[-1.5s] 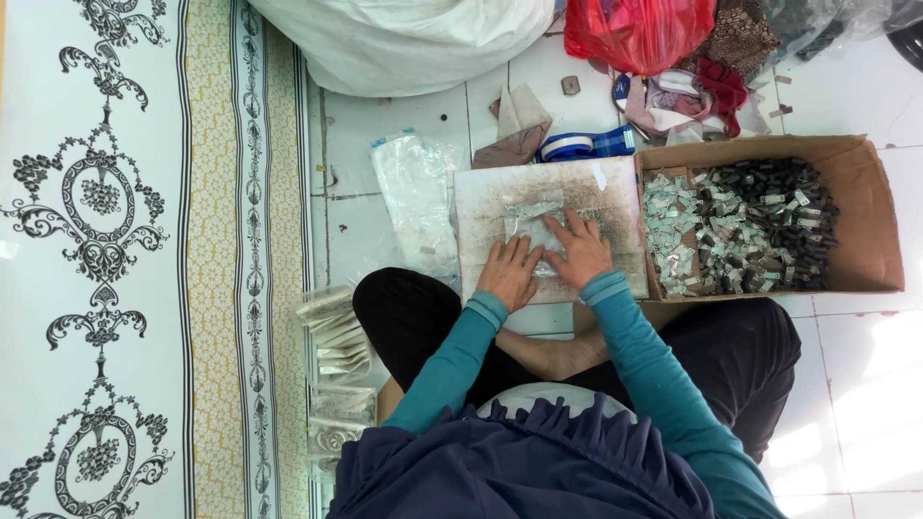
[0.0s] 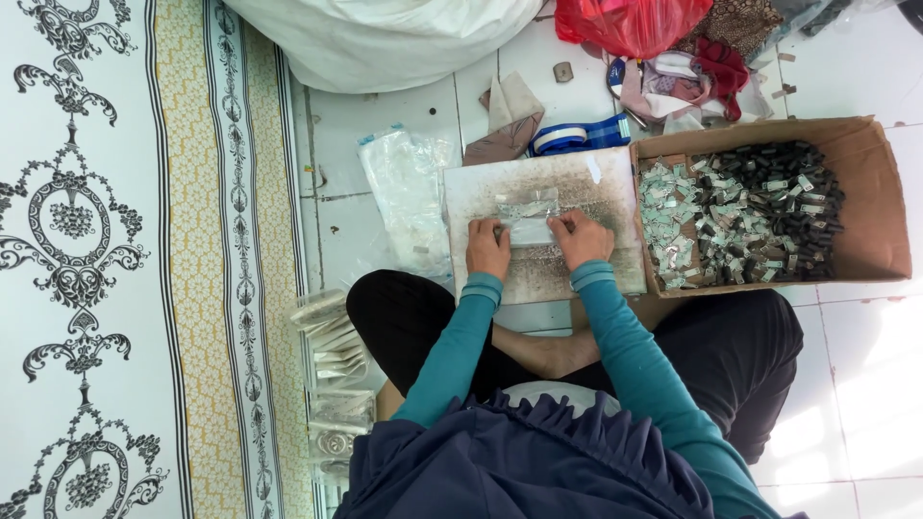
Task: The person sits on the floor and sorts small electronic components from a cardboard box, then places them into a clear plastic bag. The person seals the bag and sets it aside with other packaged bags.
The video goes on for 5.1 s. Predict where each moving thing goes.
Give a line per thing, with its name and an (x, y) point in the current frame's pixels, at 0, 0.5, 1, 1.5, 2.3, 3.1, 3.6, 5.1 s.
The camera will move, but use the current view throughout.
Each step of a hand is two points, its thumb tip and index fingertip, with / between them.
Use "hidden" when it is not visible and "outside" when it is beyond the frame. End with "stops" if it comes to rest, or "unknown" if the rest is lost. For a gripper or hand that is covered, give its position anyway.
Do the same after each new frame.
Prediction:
left hand: (505, 229)/(498, 225) (516, 238)/(522, 227) (518, 249)/(518, 237) (519, 241)/(513, 238) (517, 234)/(519, 233) (513, 229)/(504, 234) (507, 229)/(508, 228) (502, 225)/(495, 233)
right hand: (552, 220)/(563, 226) (550, 216)/(563, 218) (539, 247)/(543, 232) (551, 231)/(554, 226) (560, 229)/(554, 227) (558, 222)/(563, 224) (554, 222)/(559, 219) (560, 214)/(566, 216)

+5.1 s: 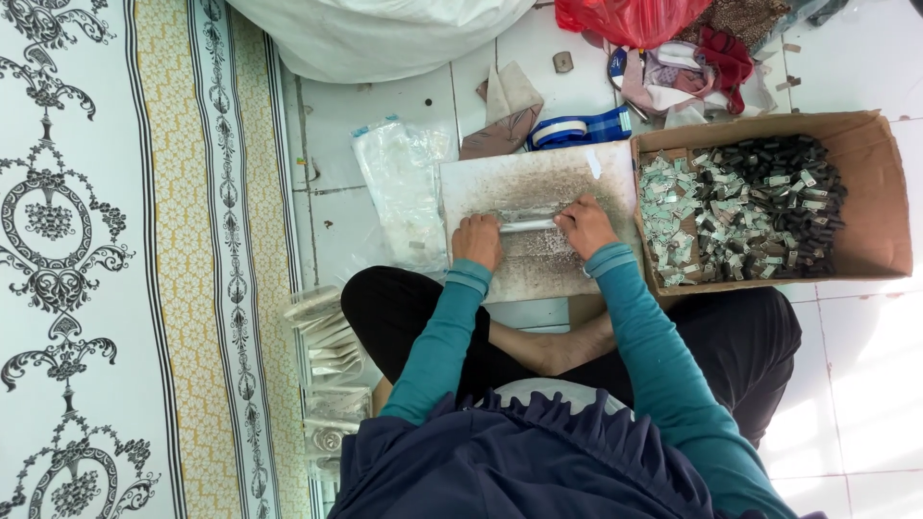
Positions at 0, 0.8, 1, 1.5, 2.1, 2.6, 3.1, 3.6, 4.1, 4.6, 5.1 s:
left hand: (497, 224)/(490, 232) (513, 223)/(511, 227) (512, 232)/(521, 222) (529, 252)/(523, 224) (541, 256)/(544, 223) (536, 259)/(546, 221) (526, 253)/(537, 216) (525, 254)/(535, 217) (525, 253)/(537, 217) (529, 256)/(540, 218) (544, 258)/(537, 229)
right hand: (556, 213)/(563, 215) (555, 211)/(563, 215) (555, 211)/(565, 214) (555, 213)/(562, 218) (553, 215)/(562, 219) (624, 110)/(621, 107) (604, 111)/(607, 115) (626, 106)/(621, 98) (631, 107)/(630, 99) (621, 110)/(632, 76) (538, 219)/(513, 193)

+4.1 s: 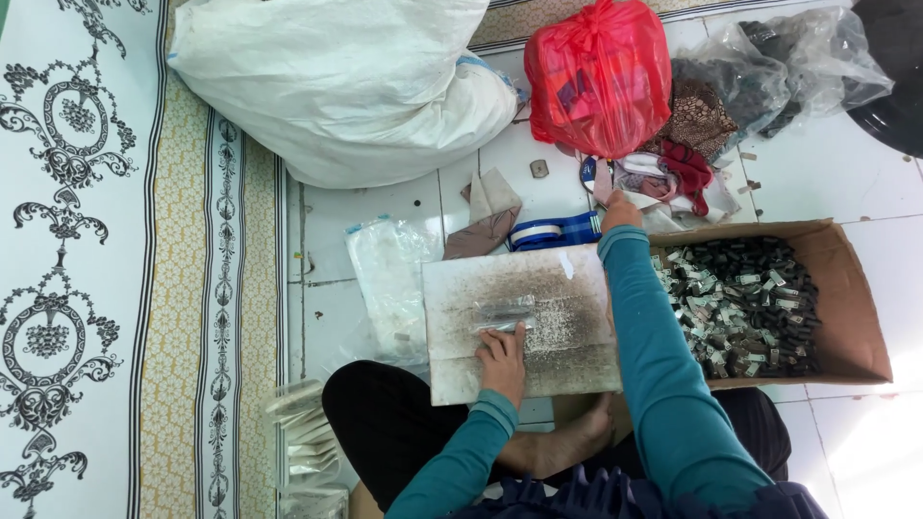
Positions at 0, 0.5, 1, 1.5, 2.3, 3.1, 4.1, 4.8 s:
clear plastic bag of small components: (505, 314) (508, 317) (500, 331) (499, 333) (510, 330) (518, 335) (330, 433) (316, 414)
left hand: (513, 358)/(522, 324) (517, 361)/(525, 325) (531, 364)/(523, 335) (533, 366)/(521, 340) (534, 364)/(532, 333) (509, 329)/(503, 326) (317, 427)/(325, 419) (298, 421)/(312, 417)
right hand: (613, 214)/(611, 207) (596, 229)/(605, 199) (522, 328)/(497, 303) (520, 330)/(490, 301) (515, 332)/(522, 273) (514, 354)/(516, 334) (333, 423)/(343, 424) (328, 406)/(331, 399)

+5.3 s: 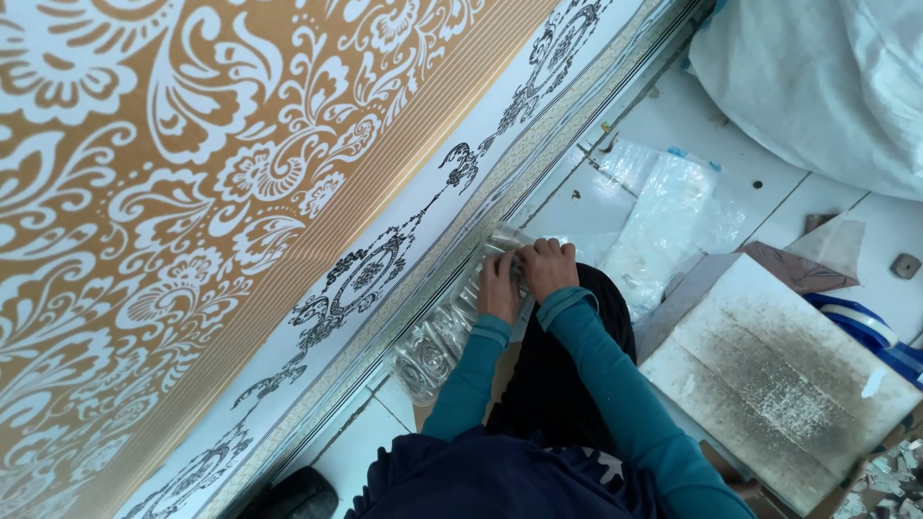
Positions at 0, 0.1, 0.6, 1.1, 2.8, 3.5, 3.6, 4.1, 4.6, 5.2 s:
pale pink wiping cloth: (815, 255) (815, 255) (815, 255) (817, 258) (740, 396) (796, 411) (761, 445) (765, 431) outside outside
left hand: (512, 275)/(510, 251) (514, 274)/(511, 248) (577, 272)/(576, 255) (741, 365)/(763, 354) (744, 388)/(726, 351) (813, 415)/(793, 357) (778, 421)/(770, 374) (751, 382)/(770, 384) outside (869, 484)/(869, 498)
right hand: (523, 258)/(527, 257) (525, 261)/(524, 257) (695, 274)/(692, 265) (817, 287)/(821, 278) (770, 454)/(735, 411) (865, 518)/(876, 456) outside/(875, 458) outside/(833, 460) outside outside

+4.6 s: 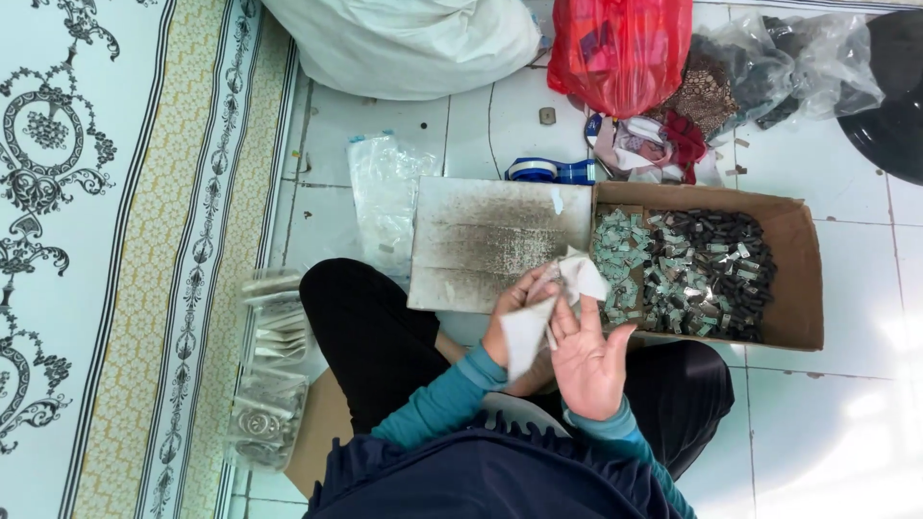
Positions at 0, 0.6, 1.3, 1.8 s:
pale pink wiping cloth: (548, 303) (533, 291) (554, 303) (550, 309)
left hand: (550, 285)/(557, 260) (512, 256)/(527, 266) (536, 275)/(550, 299) (521, 294)/(531, 287)
right hand: (634, 330)/(583, 280) (609, 348)/(580, 287) (562, 319)/(548, 295) (529, 309)/(531, 294)

